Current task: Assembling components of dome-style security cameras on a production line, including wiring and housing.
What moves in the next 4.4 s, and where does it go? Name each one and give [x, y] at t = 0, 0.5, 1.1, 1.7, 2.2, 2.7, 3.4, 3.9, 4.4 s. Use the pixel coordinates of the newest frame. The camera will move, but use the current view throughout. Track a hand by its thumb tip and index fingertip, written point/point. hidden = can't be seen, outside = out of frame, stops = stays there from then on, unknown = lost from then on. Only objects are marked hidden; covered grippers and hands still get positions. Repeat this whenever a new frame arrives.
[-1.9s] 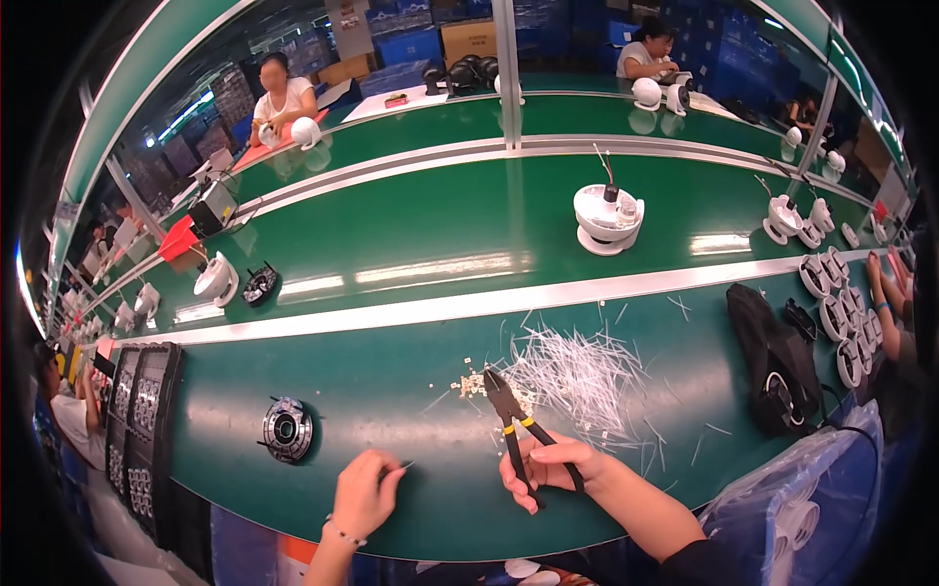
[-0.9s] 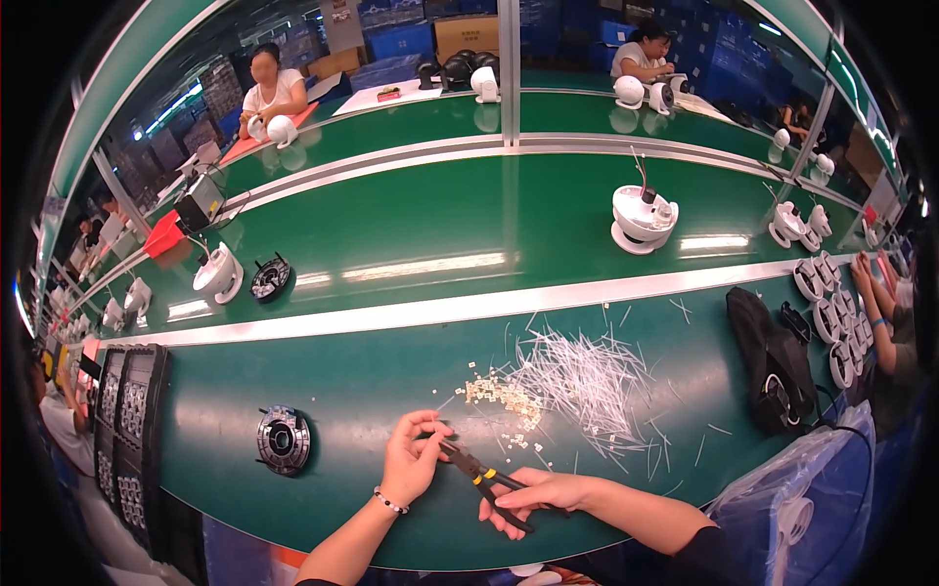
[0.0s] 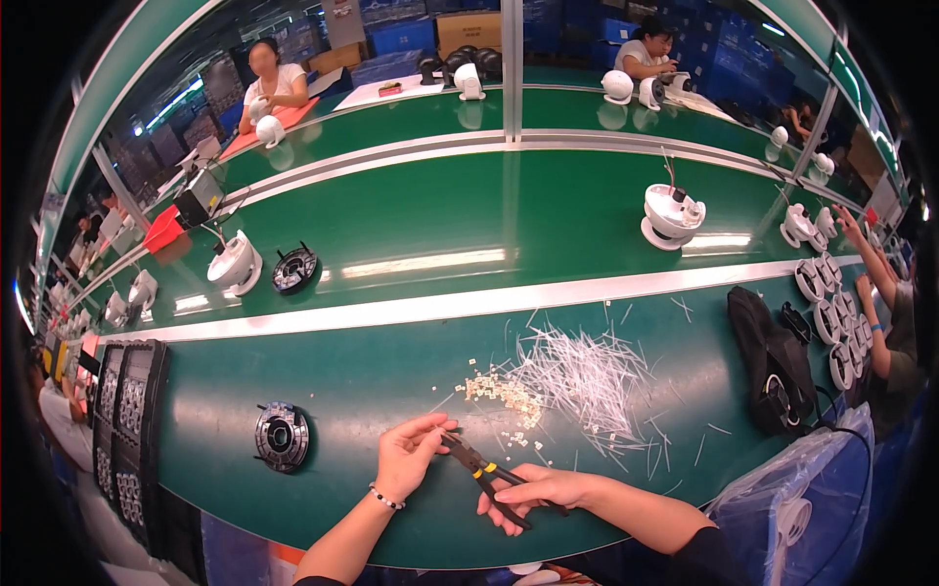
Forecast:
black ring with circuit board: [295, 270] [295, 270] [295, 270] [295, 270] [295, 270] [295, 270] [295, 270] [420, 274] [323, 388]
left hand: [439, 432]/[444, 415] [429, 428]/[443, 431] [435, 435]/[441, 423] [440, 438]/[440, 418] [429, 427]/[440, 423] [434, 433]/[438, 417] [433, 318]/[436, 308] [418, 310]/[410, 293] [353, 316]/[326, 310]

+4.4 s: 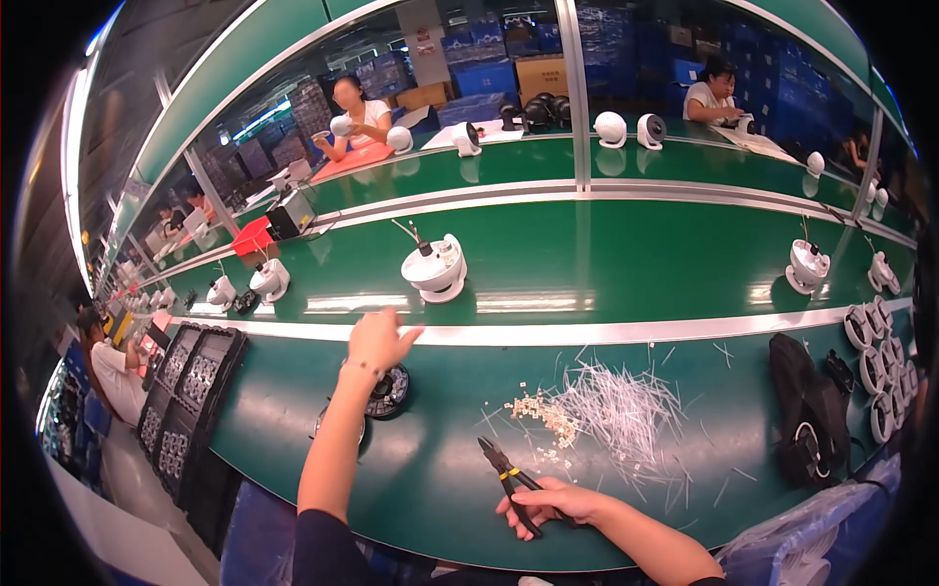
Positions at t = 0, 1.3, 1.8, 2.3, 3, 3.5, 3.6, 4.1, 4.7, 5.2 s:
black and yellow diagonal cutters: [508, 473] [597, 400] [608, 392] [607, 395] [593, 405] [577, 414] [574, 417] [523, 468] stops
white camera housing with wires: [434, 268] [564, 360] [582, 357] [578, 340] [571, 308] [566, 266] [588, 263] stops
left hand: [421, 335]/[397, 327] [523, 396]/[537, 343] [529, 399]/[545, 340] [532, 385]/[535, 335] [509, 346]/[531, 322] [535, 280]/[548, 287] [546, 299]/[558, 304] [507, 396]/[516, 397] stops
right hand: [513, 497]/[501, 511] [618, 411]/[558, 440] [625, 401]/[581, 435] [621, 403]/[585, 438] [608, 418]/[570, 450] [584, 433]/[560, 461] [584, 433]/[561, 462] [531, 486]/[524, 508] [529, 499]/[513, 504] [530, 490]/[513, 499]

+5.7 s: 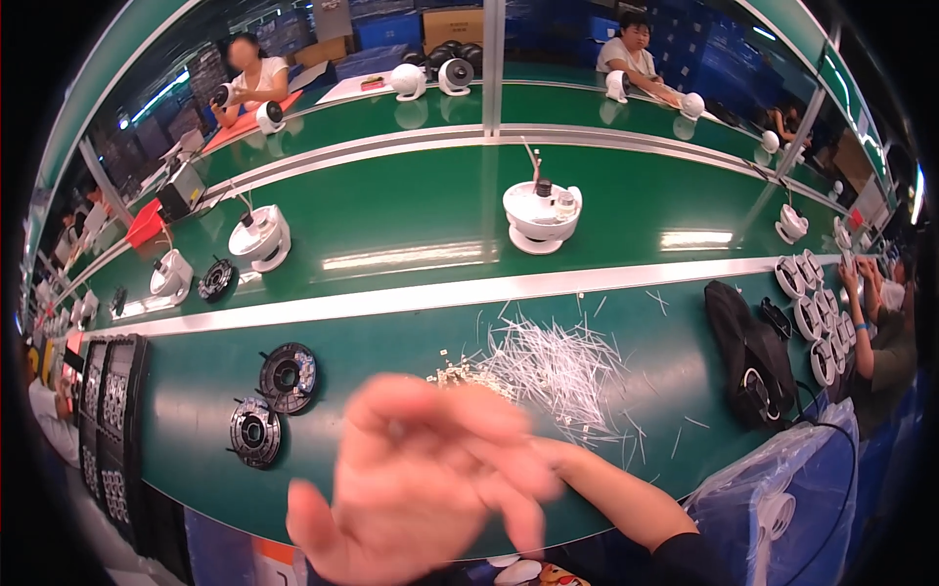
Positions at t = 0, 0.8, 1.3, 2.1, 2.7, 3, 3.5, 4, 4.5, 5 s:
black and yellow diagonal cutters: [468, 435] [474, 423] [472, 424] [483, 417] [460, 430] [488, 410] [521, 365] [527, 361] [528, 359] [505, 379]
white camera housing with wires: [260, 237] [260, 237] [260, 237] [260, 237] [331, 221] [368, 231] [493, 328] [515, 338] [501, 315] [496, 214]
left hand: [295, 482]/[397, 372] [209, 517]/[462, 466] unknown
right hand: [476, 448]/[456, 463] [479, 457]/[458, 468] [478, 458]/[457, 469] [481, 459]/[460, 462] [467, 463]/[447, 471] [489, 456]/[458, 450] [527, 397]/[492, 408] [532, 385]/[500, 408] [526, 388]/[509, 410] [513, 406]/[494, 427]

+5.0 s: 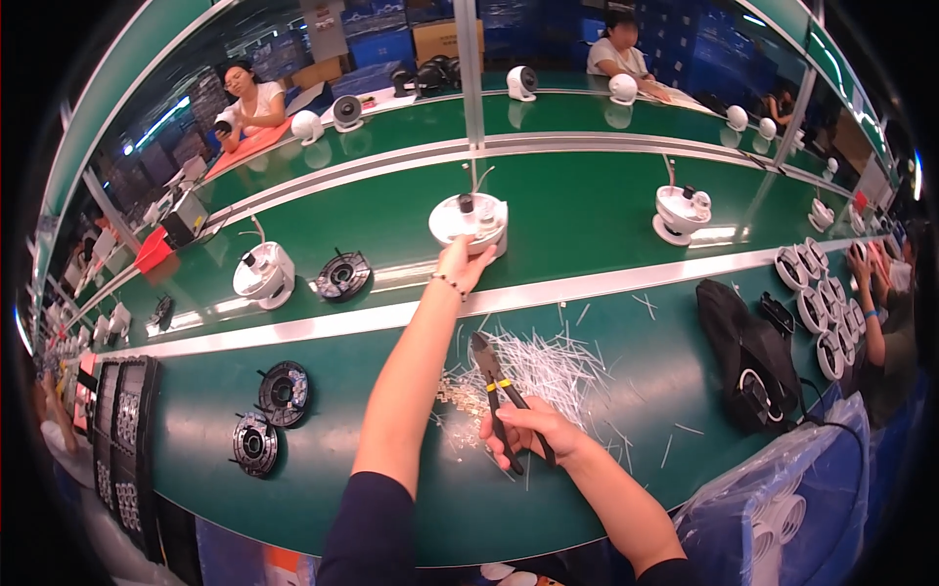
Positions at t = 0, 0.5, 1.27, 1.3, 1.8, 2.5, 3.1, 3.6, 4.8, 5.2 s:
black and yellow diagonal cutters: [497, 384] [488, 399] [476, 409] [477, 409] [482, 402] [500, 388] [510, 372] [514, 373] [504, 374] [507, 383]
black ring with circuit board: [342, 275] [354, 273] [236, 386] [238, 387] [229, 385] stops
white camera housing with wires: [469, 226] [667, 217] stops
white camera housing with wires: [264, 274] [264, 274] [264, 274] [264, 274] [303, 261] [448, 333] [462, 329] [470, 342] [429, 231] [456, 235]
left hand: [471, 230]/[480, 231] [364, 298]/[356, 279] [249, 388]/[233, 367] [251, 380]/[234, 361] [315, 262]/[337, 266] [427, 360]/[434, 319] [419, 361]/[431, 322] [422, 372]/[441, 319] [421, 235]/[435, 239] [357, 387]/[353, 356]
right hand: [504, 410]/[488, 431] [495, 428]/[479, 449] [482, 437]/[471, 460] [482, 438]/[471, 461] [487, 432]/[473, 454] [520, 404]/[475, 437] [536, 379]/[478, 423] [532, 383]/[489, 425] [519, 390]/[492, 429] [522, 400]/[491, 436]

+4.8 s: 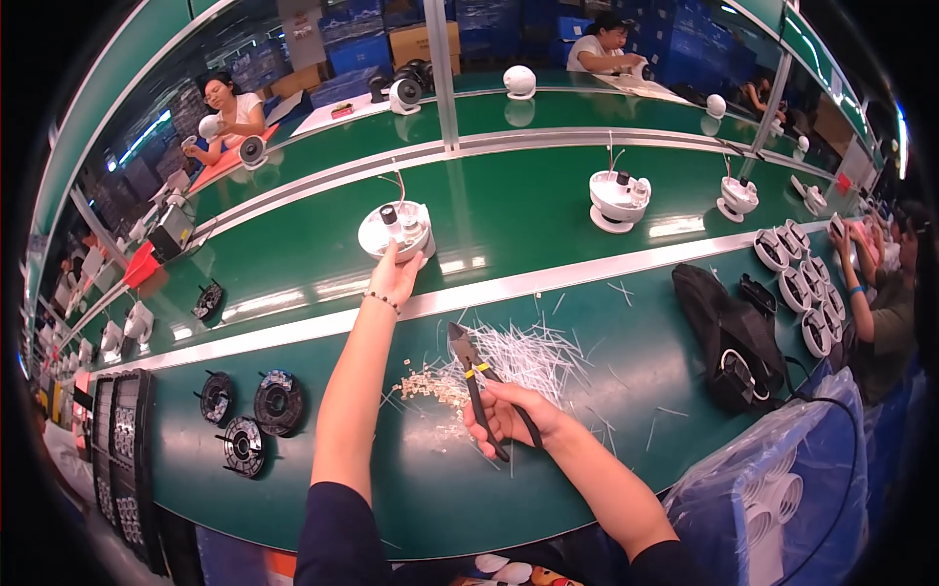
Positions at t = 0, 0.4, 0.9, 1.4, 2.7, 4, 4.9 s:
black and yellow diagonal cutters: [475, 369] [477, 378] [418, 453] [400, 519] [385, 505] stops
white camera housing with wires: [396, 234] [621, 218] stops
stack of white plastic rings: hidden hidden hidden hidden hidden [836, 528] [630, 258]
left hand: [390, 239]/[405, 242] [332, 388]/[328, 359] [416, 466]/[365, 410] [325, 393]/[332, 374] [299, 404]/[305, 391] [306, 416]/[311, 403] [317, 415]/[322, 405]
right hand: [488, 383]/[465, 422] [491, 392]/[464, 430] [434, 485]/[423, 498] [422, 537]/[415, 496] [698, 564]/[706, 556] [784, 544]/[822, 529] [644, 283]/[652, 272]

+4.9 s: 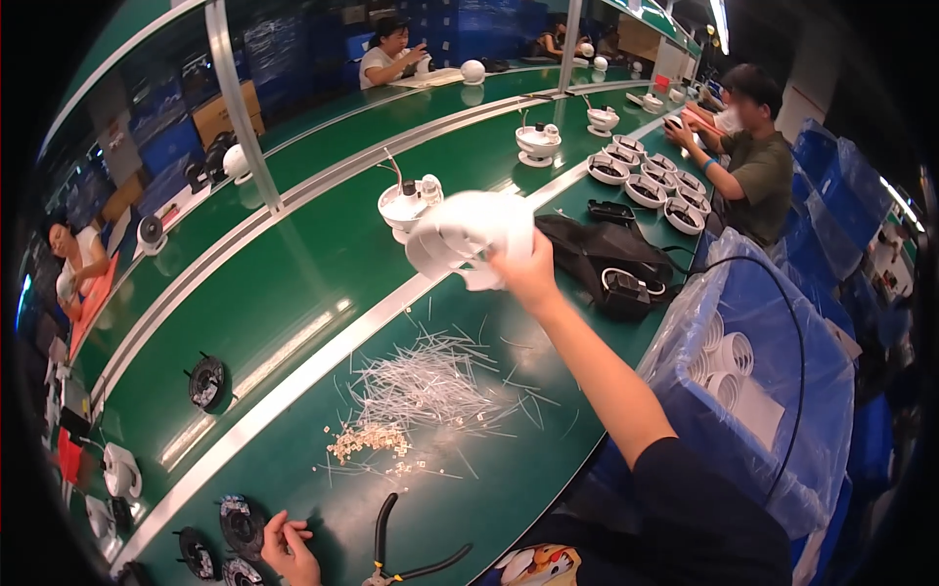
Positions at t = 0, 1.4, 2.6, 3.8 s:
stack of white plastic rings: [469, 239] [515, 258] stops
left hand: [284, 524]/[282, 511] [306, 534]/[305, 520] [304, 531]/[304, 519] [313, 535]/[315, 523]
right hand: [493, 254]/[496, 241] [595, 309]/[606, 281] [588, 255]/[633, 226] [686, 357]/[674, 336]

